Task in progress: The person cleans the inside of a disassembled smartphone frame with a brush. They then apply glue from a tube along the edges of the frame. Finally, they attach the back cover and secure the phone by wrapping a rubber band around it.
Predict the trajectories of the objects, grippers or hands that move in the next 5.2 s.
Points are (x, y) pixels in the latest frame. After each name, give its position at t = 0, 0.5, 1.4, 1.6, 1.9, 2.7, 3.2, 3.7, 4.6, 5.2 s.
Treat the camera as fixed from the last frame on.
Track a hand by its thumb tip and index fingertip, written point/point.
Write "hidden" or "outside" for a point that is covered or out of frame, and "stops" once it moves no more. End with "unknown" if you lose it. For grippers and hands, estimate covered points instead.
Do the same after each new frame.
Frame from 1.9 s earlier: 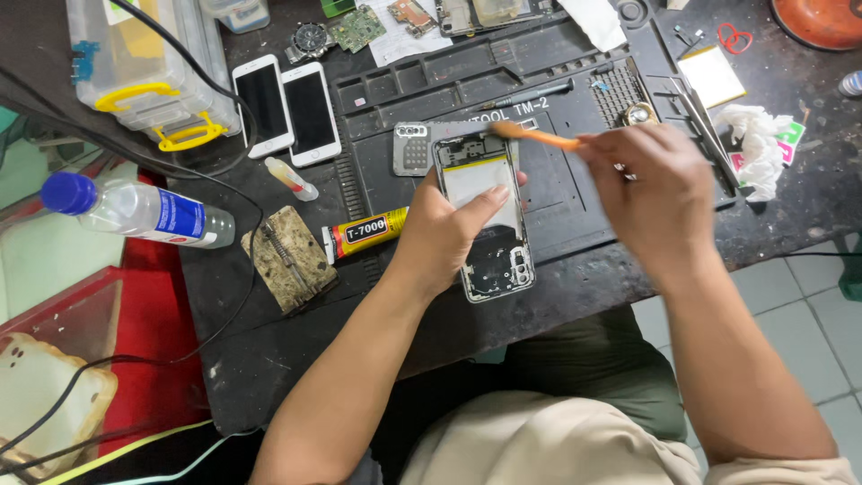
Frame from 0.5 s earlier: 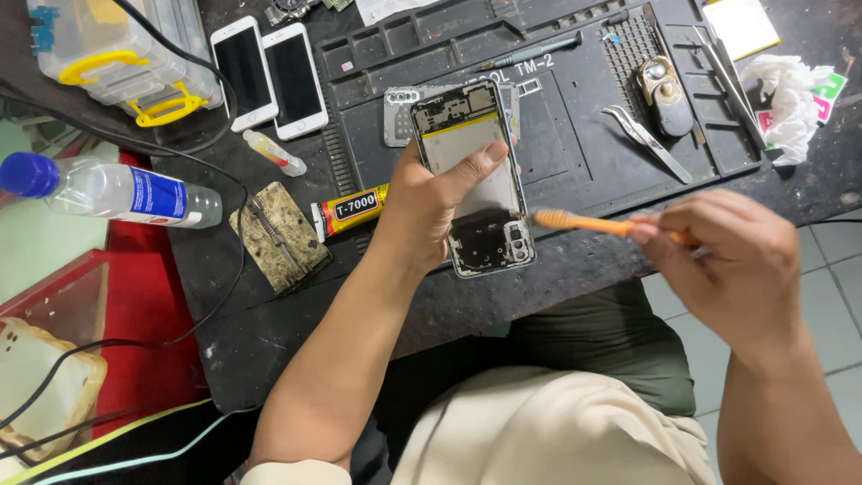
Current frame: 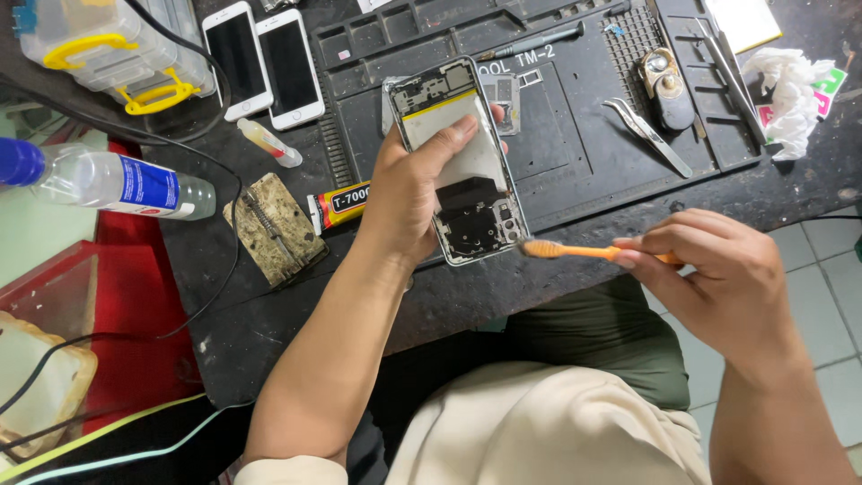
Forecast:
open smartphone frame: (458, 162) (420, 131) (394, 127) (395, 125) (405, 135) (422, 151) (380, 136) (364, 131) (342, 125) (660, 190)
orange toothbrush: (601, 252) (595, 213) (487, 287) (551, 209) (552, 237) (435, 170) (542, 248) (488, 242) (683, 81) (683, 81)
left hand: (476, 130)/(482, 111) (418, 100)/(397, 70) (374, 96)/(358, 76) (378, 99)/(353, 72) (357, 111)/(417, 87) (301, 130)/(441, 93) (232, 134)/(379, 76) (244, 110)/(370, 82) (228, 164)/(249, 53) (615, 299)/(594, 206)
right hand: (622, 261)/(645, 270) (619, 226)/(623, 231) (515, 303)/(503, 299) (575, 232)/(571, 225) (576, 264)/(569, 247) (478, 207)/(456, 187) (580, 273)/(558, 255) (533, 273)/(506, 261) (696, 115)/(725, 81) (678, 183)/(622, 148)

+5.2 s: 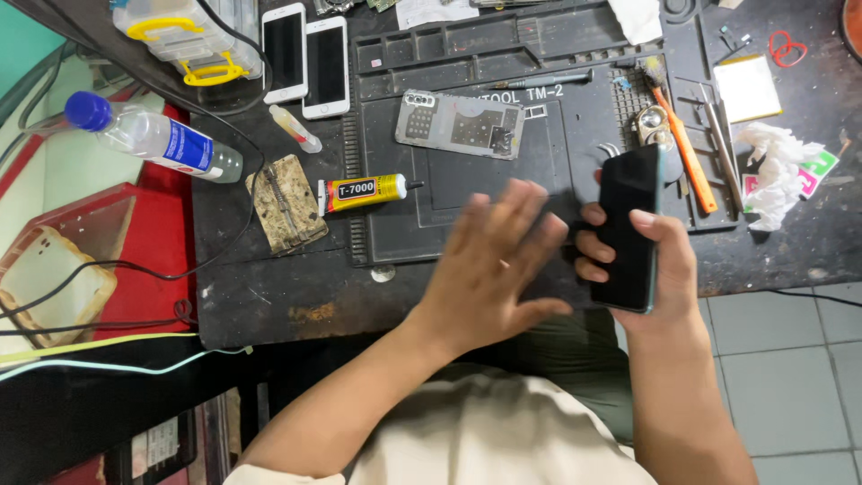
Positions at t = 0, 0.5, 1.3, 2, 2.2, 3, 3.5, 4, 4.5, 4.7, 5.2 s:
open smartphone frame: (626, 229) (680, 221) (604, 230) (463, 186) stops
yellow T-7000 glue tube: (364, 191) (364, 191) (364, 191) (331, 195) (347, 242) (496, 351) (522, 312) (455, 137) (492, 89) (480, 136) (468, 187)
small black glue cap: (415, 185) (415, 185) (415, 185) (350, 140) (322, 210) (395, 274) (443, 316) hidden hidden hidden hidden
left hand: (570, 319)/(561, 232) (640, 256)/(597, 182) (434, 226)/(431, 209) (366, 221)/(323, 171) (390, 253)/(303, 177) (425, 325)/(444, 373) (431, 356)/(440, 317) (403, 145)/(394, 174) (370, 135)/(356, 151) (380, 162)/(373, 158) (393, 133)/(365, 158)
right hand: (640, 225)/(602, 185) (700, 220)/(650, 172) (591, 266)/(571, 176) (448, 230)/(434, 173) (442, 234)/(430, 181) (527, 375)/(510, 345) (544, 333)/(534, 300) (487, 165)/(470, 132) (511, 119)/(499, 87) (484, 168)/(496, 129) (473, 239)/(485, 176)

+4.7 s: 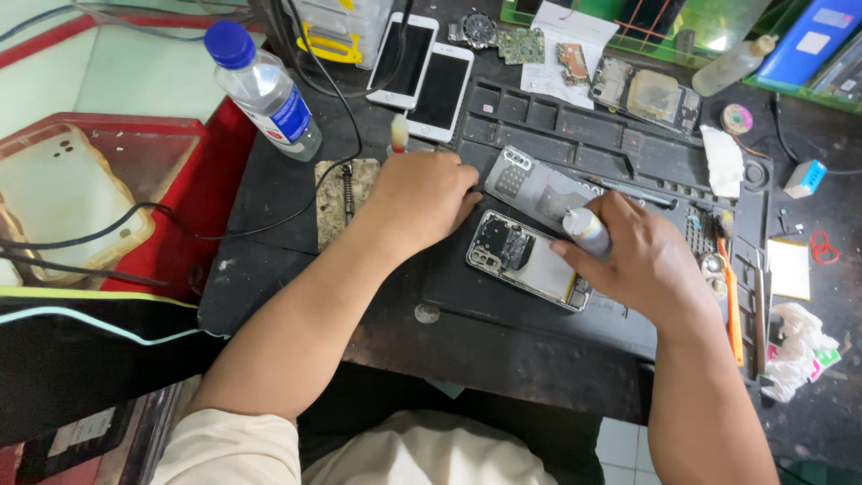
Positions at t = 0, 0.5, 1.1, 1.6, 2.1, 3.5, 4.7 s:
open smartphone frame: (531, 261) (531, 261) (531, 261) (531, 261) (531, 261) (538, 213) (536, 253)
yellow T-7000 glue tube: (587, 230) (548, 266) (547, 263) (581, 229) (624, 241) (661, 211) (635, 191)
small flux syringe with red band: (399, 133) (399, 133) (430, 109) (398, 135) (404, 140) stops
left hand: (471, 208)/(463, 201) (502, 190)/(461, 200) (412, 128)/(406, 121) (401, 163)/(385, 146) (433, 165)/(386, 196) (544, 204)/(555, 175) (557, 230)/(552, 197)
right hand: (569, 257)/(595, 227) (527, 316)/(557, 260) (531, 307)/(551, 252) (542, 271)/(595, 259) (708, 221)/(557, 208) (623, 235)/(682, 205) (658, 176)/(644, 181)

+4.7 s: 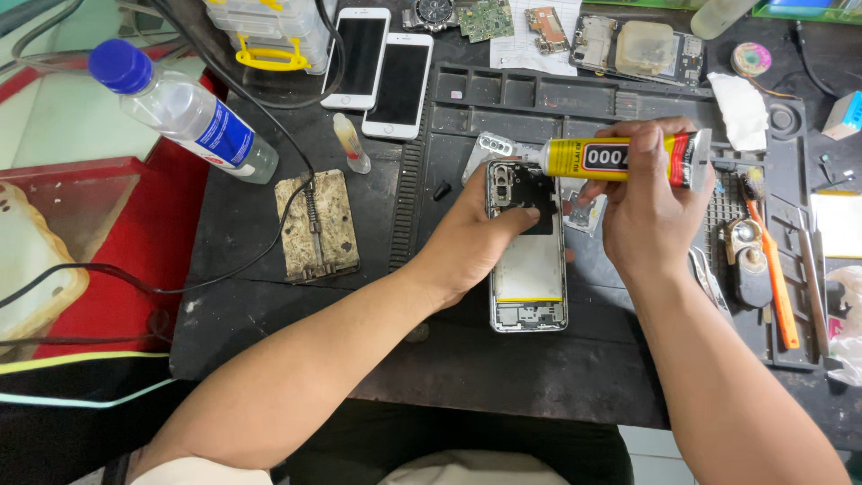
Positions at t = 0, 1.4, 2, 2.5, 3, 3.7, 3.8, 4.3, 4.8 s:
yellow T-7000 glue tube: (625, 159) (609, 170) (613, 169) (618, 169) (622, 170) (627, 170) stops
right hand: (649, 136)/(635, 145) (611, 156)/(606, 149) (616, 158)/(614, 148) (620, 157)/(623, 150) (624, 154)/(626, 150) (630, 148)/(632, 152) stops

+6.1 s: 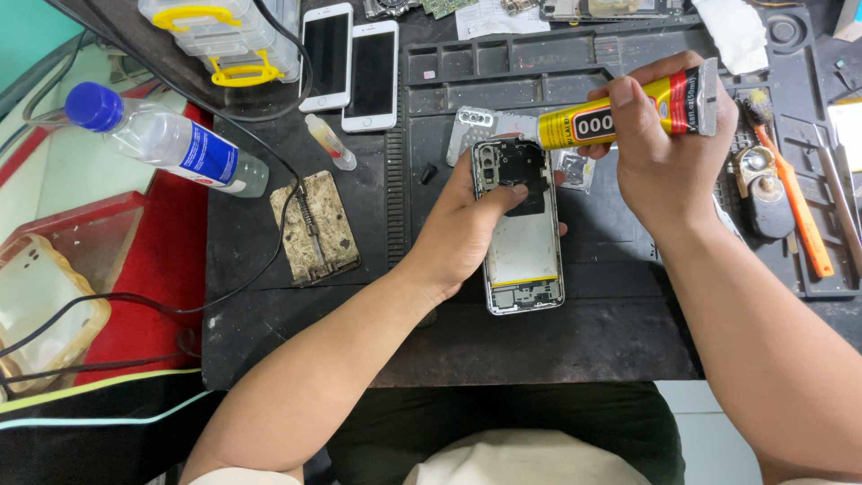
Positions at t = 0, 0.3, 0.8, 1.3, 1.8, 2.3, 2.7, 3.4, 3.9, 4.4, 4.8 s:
open smartphone frame: (519, 226) (516, 223) (512, 219) (508, 218) (504, 212) (498, 205) (495, 198) (492, 192) (490, 189) (483, 183) (474, 175)
yellow T-7000 glue tube: (625, 115) (631, 112) (640, 108) (642, 108) (584, 166) (551, 179) (556, 184) (560, 189) (569, 188) (564, 193) (565, 199)
left hand: (528, 195)/(526, 157) (523, 194)/(522, 155) (519, 186)/(515, 150) (516, 187)/(511, 155) (502, 181)/(489, 146) (506, 168)/(481, 133) (498, 164)/(474, 125) (485, 171)/(470, 120) (479, 169)/(469, 115) (473, 162)/(462, 109) (466, 155)/(453, 106)
right hand: (621, 88)/(623, 93) (627, 84)/(626, 92) (639, 78)/(640, 87) (638, 79)/(646, 85) (557, 165)/(576, 150) (534, 189)/(550, 175) (536, 192)/(552, 179) (540, 196)/(558, 183) (552, 198)/(571, 187) (552, 197)/(568, 187) (550, 207)/(568, 194)

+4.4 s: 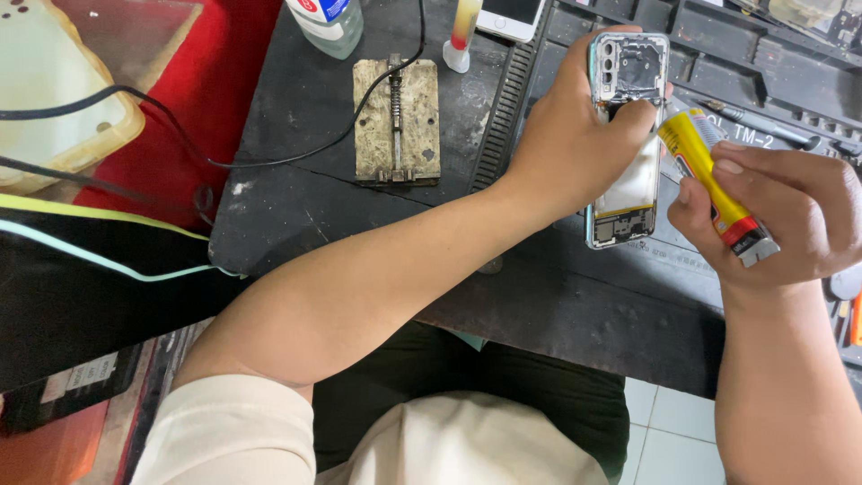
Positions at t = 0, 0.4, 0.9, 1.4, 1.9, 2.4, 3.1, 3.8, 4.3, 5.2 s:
open smartphone frame: (626, 141) (622, 129) (622, 124) (618, 113) (616, 109) (609, 98) (605, 91) (599, 84) stops
yellow T-7000 glue tube: (715, 185) (714, 190) (716, 194) (714, 199) (716, 205) (714, 210) (712, 216) (713, 222) (713, 225) (705, 239)
left hand: (640, 113)/(639, 49) (635, 101)/(636, 40) (633, 101)/(633, 28) (627, 89)/(620, 19) (624, 85)/(621, 19) (610, 69)/(601, 26) (600, 58)/(583, 14) (602, 39)/outside (607, 4)/(595, 16) (616, 10)/(600, 63)
right hand: (695, 184)/(726, 179) (689, 194)/(722, 187) (691, 199)/(728, 193) (687, 205)/(726, 200) (692, 212)/(728, 204) (686, 220)/(724, 207) (685, 219)/(721, 213) (690, 225)/(724, 217) (691, 231)/(725, 221) (685, 243)/(716, 233)

